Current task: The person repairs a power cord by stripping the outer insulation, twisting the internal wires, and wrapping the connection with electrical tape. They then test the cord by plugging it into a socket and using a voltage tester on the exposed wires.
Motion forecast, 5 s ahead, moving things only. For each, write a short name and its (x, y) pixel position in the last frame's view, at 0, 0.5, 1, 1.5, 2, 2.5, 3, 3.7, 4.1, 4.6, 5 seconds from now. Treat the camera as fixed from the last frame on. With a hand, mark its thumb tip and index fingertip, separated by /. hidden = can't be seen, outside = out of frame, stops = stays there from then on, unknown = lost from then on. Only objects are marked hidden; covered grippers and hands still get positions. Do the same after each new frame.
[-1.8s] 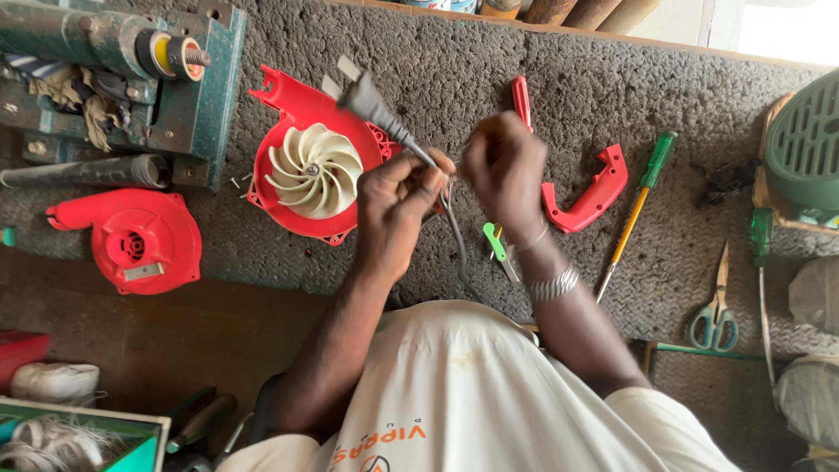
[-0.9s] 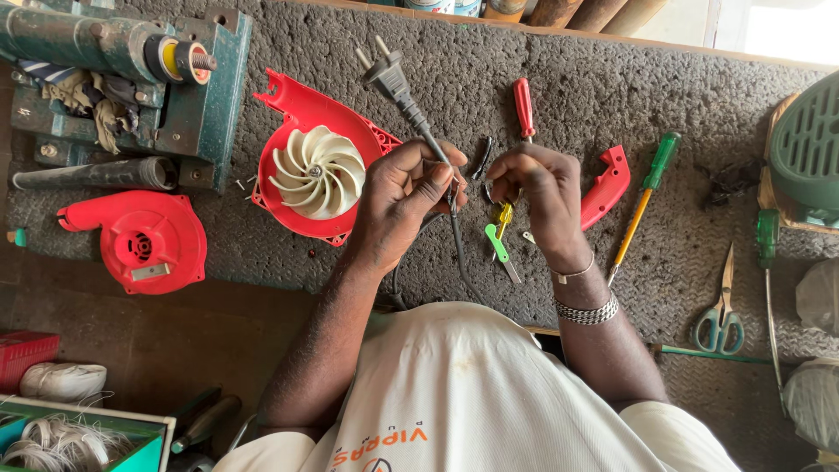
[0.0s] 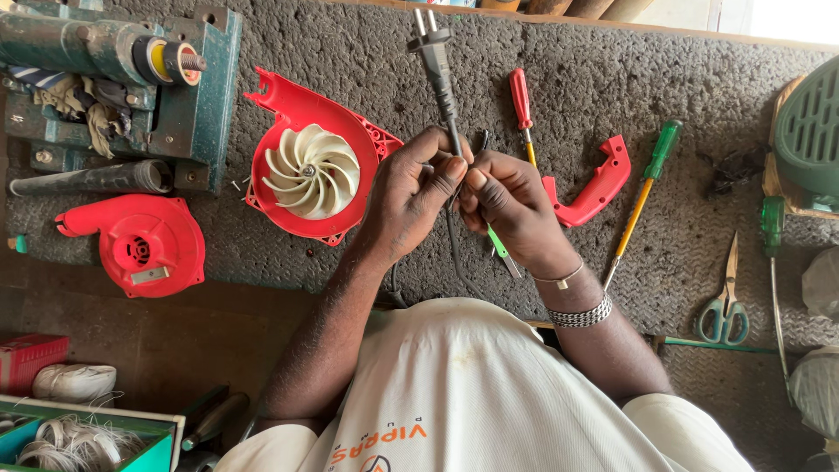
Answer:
black power cord with plug: (455, 142) (447, 141) (448, 137) (451, 138) (448, 136) (444, 136) (431, 131) (492, 147) (486, 207) (561, 237) (614, 277)
left hand: (462, 161)/(466, 163) (460, 156)/(459, 160) (460, 153)/(460, 158) (464, 153)/(462, 157) (462, 149)/(462, 155) (458, 151)/(457, 158) (443, 143)/(444, 151) (485, 175)/(500, 143) (505, 182)/(527, 178) (521, 276)/(536, 263) (544, 290)/(552, 291)
right hand: (479, 176)/(470, 197) (484, 169)/(472, 188) (472, 163)/(464, 182) (471, 175)/(462, 183) (472, 181)/(473, 176) (480, 189)/(484, 166) (472, 210)/(476, 216) (466, 227)/(473, 233) (542, 198)/(559, 160) (618, 208)/(630, 193) (709, 290)/(728, 278)

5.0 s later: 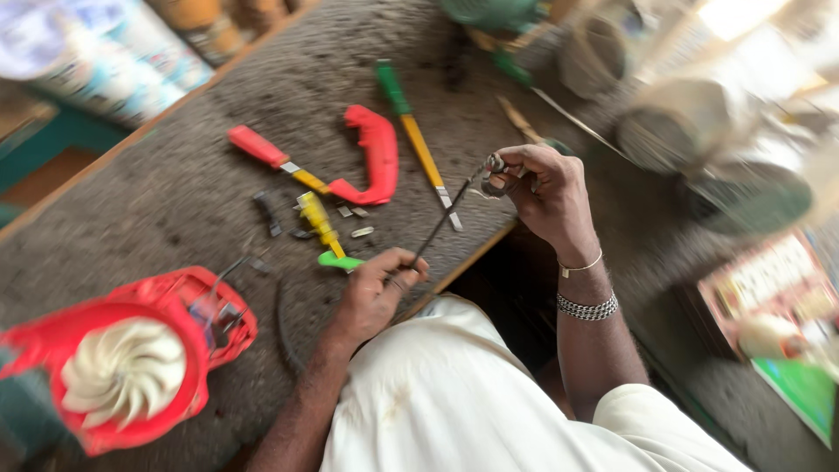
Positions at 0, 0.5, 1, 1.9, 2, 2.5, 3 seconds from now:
black power cord with plug: (442, 220) (622, 252) outside outside outside outside outside
left hand: (414, 271)/(422, 266) (556, 281)/(560, 274) (796, 370)/(804, 359) outside outside outside outside
right hand: (498, 175)/(495, 159) (734, 255)/(741, 231) outside outside outside outside outside

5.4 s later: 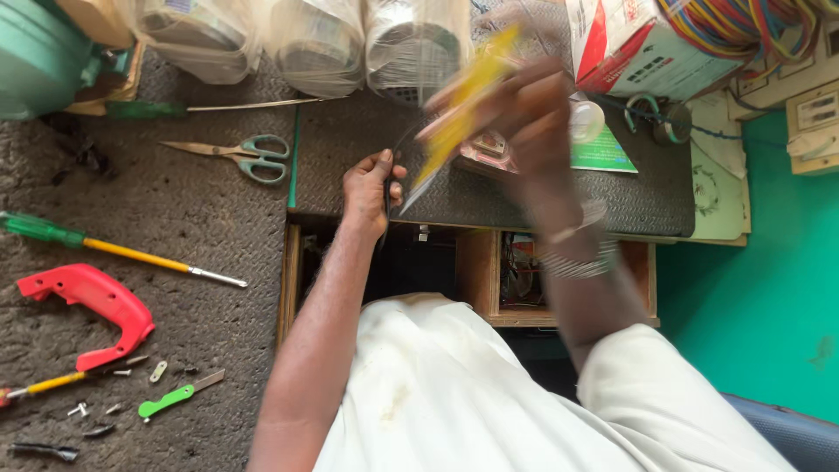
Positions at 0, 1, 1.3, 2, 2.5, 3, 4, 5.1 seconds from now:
black power cord with plug: (397, 144) (448, 131) (447, 124) (447, 122) (445, 120) (441, 118) (450, 117) (457, 117)
yellow voltage tester screwdriver: (461, 111) (601, 60) (595, 55) (606, 43) (599, 41) (596, 39) (616, 42) (628, 49)
left hand: (386, 154)/(393, 159) (419, 154)/(426, 162) (417, 151)/(425, 158) (417, 149)/(426, 155) (415, 147)/(425, 152) (413, 145)/(422, 152) (421, 142)/(430, 150) (426, 143)/(434, 150)
right hand: (493, 94)/(503, 55) (643, 25)/(652, 25) (627, 17)/(631, 17) (660, 2)/outside (644, 4)/outside (636, 7)/outside (662, 9)/(654, 4) (675, 24)/(671, 19)

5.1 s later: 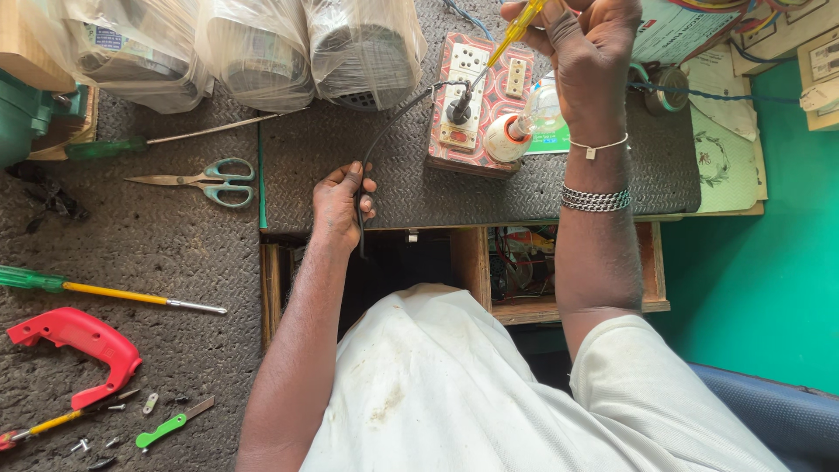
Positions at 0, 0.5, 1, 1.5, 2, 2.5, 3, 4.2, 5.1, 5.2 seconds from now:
black power cord with plug: (381, 131) (382, 129) (378, 131) (368, 133) (366, 134) (366, 134) (360, 133) (344, 126) (337, 105) (334, 92)
yellow voltage tester screwdriver: (511, 35) (513, 33) (501, 37) (459, 36) (456, 37) (456, 36) (475, 36) (495, 4) (534, 19) (543, 32)
left hand: (355, 163)/(367, 168) (355, 161)/(367, 165) (350, 163)/(362, 167) (344, 165)/(356, 168) (342, 165)/(354, 170) (342, 166)/(354, 170) (337, 165)/(349, 169) (320, 170)/(331, 172) (297, 156)/(315, 161) (292, 141)/(313, 146)
right hand: (550, 2)/outside outside outside (482, 15)/outside (479, 17)/outside (473, 17)/outside (505, 4)/outside (499, 1)/outside (553, 9)/outside (568, 22)/outside

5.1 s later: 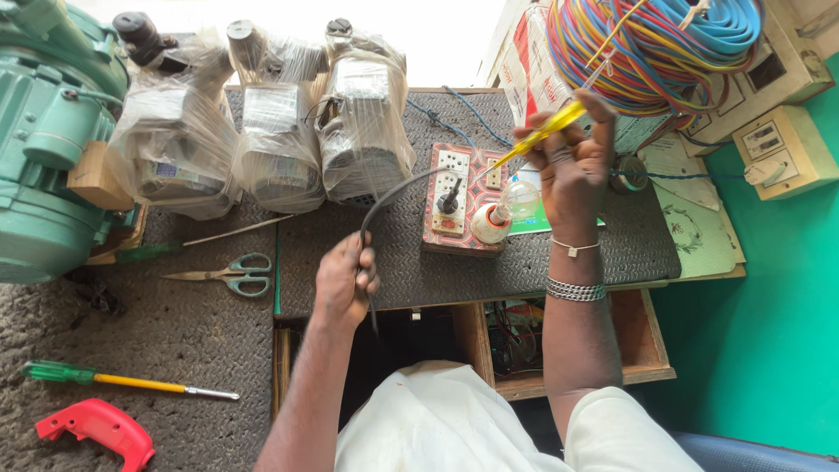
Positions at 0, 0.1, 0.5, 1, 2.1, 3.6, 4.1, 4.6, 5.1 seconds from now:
black power cord with plug: (388, 197) (386, 187) (407, 168) (379, 217) outside outside outside outside outside
yellow voltage tester screwdriver: (537, 136) (547, 145) (632, 161) (637, 166) (338, 356) outside outside outside outside
left hand: (354, 235)/(367, 239) (352, 223)/(367, 227) (394, 172)/(401, 182) (353, 242)/(363, 249) outside outside outside outside outside
right hand: (552, 130)/(581, 94) (565, 138)/(598, 104) (650, 156)/(707, 138) (656, 164)/(712, 144) (338, 352)/(341, 310) outside outside outside outside

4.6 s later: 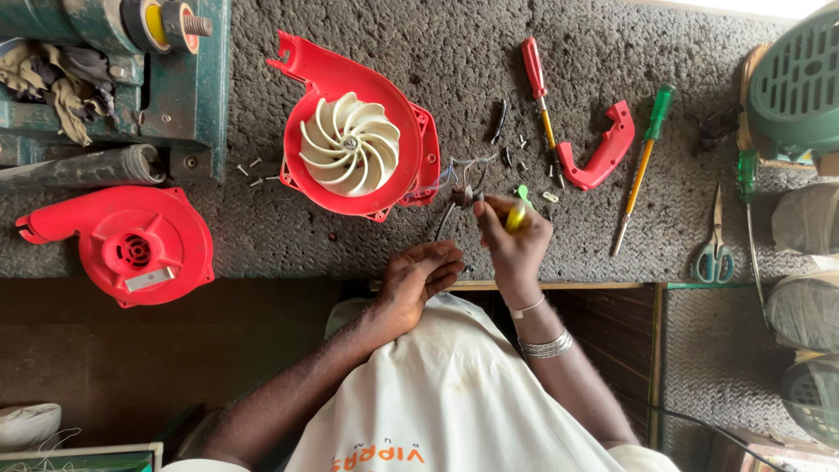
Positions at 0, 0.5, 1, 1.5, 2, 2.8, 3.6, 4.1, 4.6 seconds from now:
black power cord with plug: (443, 222) (434, 281) stops
yellow voltage tester screwdriver: (516, 216) (488, 249) (503, 248) (527, 198) (508, 185) (510, 189) (505, 196) (505, 208) (503, 208)
small black switch with wires: (464, 198) (446, 218) stops
left hand: (441, 250)/(449, 246) (443, 234)/(445, 228) (441, 231)/(439, 230) stops
right hand: (479, 205)/(482, 203) (471, 218)/(467, 217) (493, 223)/(480, 217) (547, 183)/(570, 168) (521, 177)/(546, 164) (513, 193)/(551, 172) (507, 201)/(546, 180) (504, 211)/(542, 200) (500, 214)/(539, 200)

